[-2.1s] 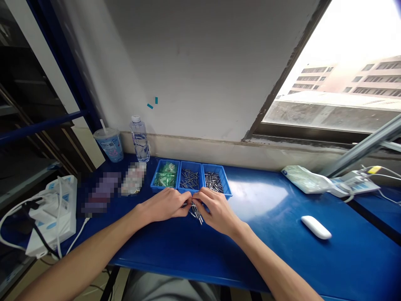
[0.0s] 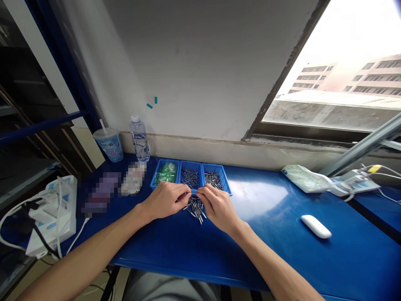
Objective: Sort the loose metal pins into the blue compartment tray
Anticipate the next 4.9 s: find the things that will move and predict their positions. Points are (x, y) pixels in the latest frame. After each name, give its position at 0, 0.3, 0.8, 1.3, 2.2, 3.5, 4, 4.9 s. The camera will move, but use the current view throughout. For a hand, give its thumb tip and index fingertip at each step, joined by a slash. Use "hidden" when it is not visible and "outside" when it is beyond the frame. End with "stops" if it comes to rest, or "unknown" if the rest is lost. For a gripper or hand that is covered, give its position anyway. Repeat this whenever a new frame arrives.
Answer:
thin metal pin: (194, 195) (194, 193) (194, 193) (194, 196) (205, 190) hidden hidden hidden
left hand: (189, 194)/(188, 198) (189, 192)/(188, 195) (188, 191)/(188, 195) (190, 196)/(190, 199) (190, 195)/(190, 197) (194, 200)/(192, 198) (192, 197)/(194, 197) (191, 192)/(191, 193)
right hand: (200, 192)/(196, 196) (201, 191)/(197, 196) (204, 190)/(198, 194) (201, 194)/(200, 203) (212, 187)/(205, 188) (196, 197)/(197, 205) (199, 195)/(194, 198) (204, 189)/(198, 192)

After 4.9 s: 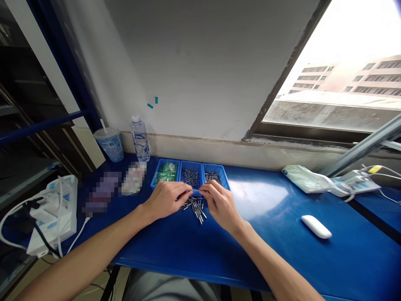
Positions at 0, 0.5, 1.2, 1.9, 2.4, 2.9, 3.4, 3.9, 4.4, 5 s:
thin metal pin: (196, 191) (195, 192) (194, 196) (194, 194) (196, 190) (214, 174) hidden hidden hidden hidden
thin metal pin: hidden hidden hidden hidden hidden hidden hidden (189, 207) (191, 202) (193, 199)
left hand: (192, 192)/(192, 193) (191, 192)/(192, 193) (192, 196)/(193, 197) (192, 194)/(192, 195) (191, 191)/(190, 193) (190, 208)/(186, 210) (187, 209)/(179, 211) (184, 208)/(179, 210) (186, 202)/(184, 204) (191, 199)/(191, 199)
right hand: (204, 189)/(199, 192) (203, 191)/(198, 195) (199, 194)/(195, 199) (200, 193)/(195, 199) (205, 188)/(199, 192) (219, 178)/(215, 178) (213, 180)/(213, 176) (199, 193)/(197, 197) (192, 204)/(192, 207) (195, 197)/(197, 204)

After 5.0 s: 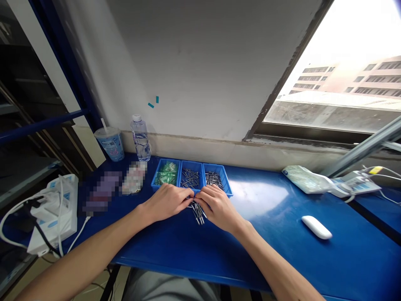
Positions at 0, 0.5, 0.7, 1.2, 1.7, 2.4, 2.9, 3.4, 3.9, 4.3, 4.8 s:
right hand: (196, 196)/(197, 203) (194, 199)/(197, 204) (196, 197)/(197, 203) (198, 195)/(195, 199) (198, 196)/(195, 199) (197, 195)/(194, 198) (200, 194)/(197, 199) (199, 194)/(196, 196) (202, 191)/(200, 196) (203, 190)/(202, 196) (204, 189)/(203, 193)

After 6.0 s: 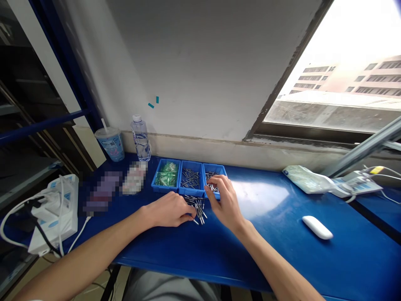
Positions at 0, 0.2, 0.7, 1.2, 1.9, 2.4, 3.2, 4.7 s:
thin metal pin: (195, 221) (194, 219) (193, 200) (195, 196) (196, 195) (197, 194) (197, 191) (196, 196)
left hand: (190, 217)/(191, 219) (189, 215)/(188, 216) (191, 201)/(188, 201) (193, 196)/(192, 197) (193, 195)/(194, 196) (193, 193)/(193, 195) (191, 190)/(191, 192) (193, 196)/(194, 198)
right hand: (208, 186)/(206, 185) (204, 189)/(202, 187) (195, 199)/(195, 206) (197, 196)/(194, 199) (199, 194)/(196, 197) (201, 192)/(199, 198) (203, 189)/(201, 193) (199, 195)/(196, 200)

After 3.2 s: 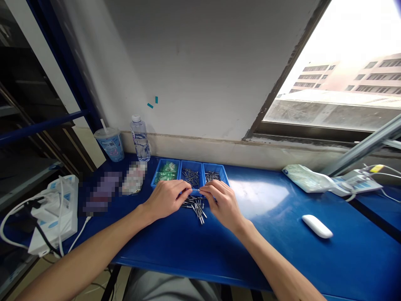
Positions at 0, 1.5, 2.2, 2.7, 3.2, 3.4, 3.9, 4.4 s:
thin metal pin: (196, 191) (196, 196) (198, 191) (210, 180) hidden hidden hidden hidden
thin metal pin: hidden hidden hidden hidden hidden hidden (200, 223) (199, 197)
left hand: (191, 190)/(190, 192) (193, 196)/(194, 198) (191, 190)/(190, 192) (191, 211)/(196, 206) (195, 216)/(200, 217) (197, 217)/(199, 217) (200, 225)/(198, 227) (198, 200)/(198, 199)
right hand: (203, 189)/(200, 193) (198, 194)/(196, 200) (206, 188)/(202, 193) (212, 181)/(209, 183) (200, 192)/(199, 196) stops

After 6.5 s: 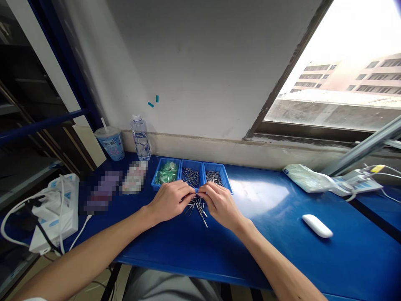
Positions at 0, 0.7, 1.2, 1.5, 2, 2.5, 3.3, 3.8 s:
thin metal pin: (197, 194) (198, 192) (198, 191) (198, 190) (197, 191) (196, 194) (213, 179) hidden
left hand: (194, 194)/(195, 195) (193, 193)/(194, 194) (193, 192)/(193, 193) (192, 190)/(192, 192) (191, 191)/(191, 194) (193, 194)/(194, 195) (193, 192)/(193, 195) (202, 225)/(207, 222)
right hand: (201, 191)/(198, 196) (202, 189)/(201, 195) (204, 187)/(202, 193) (205, 187)/(202, 190) (205, 188)/(202, 193) (200, 192)/(197, 195) (217, 179)/(214, 181) (211, 181)/(208, 180)

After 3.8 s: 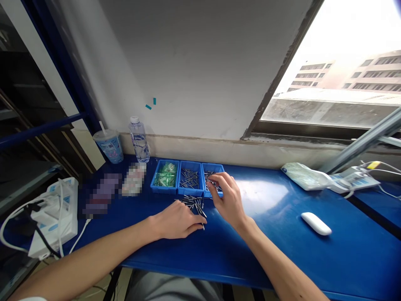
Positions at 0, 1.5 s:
thin metal pin: (203, 225) (195, 193)
left hand: (202, 226)/(206, 223) (193, 193)/(194, 192)
right hand: (209, 182)/(207, 181) (199, 193)/(196, 195)

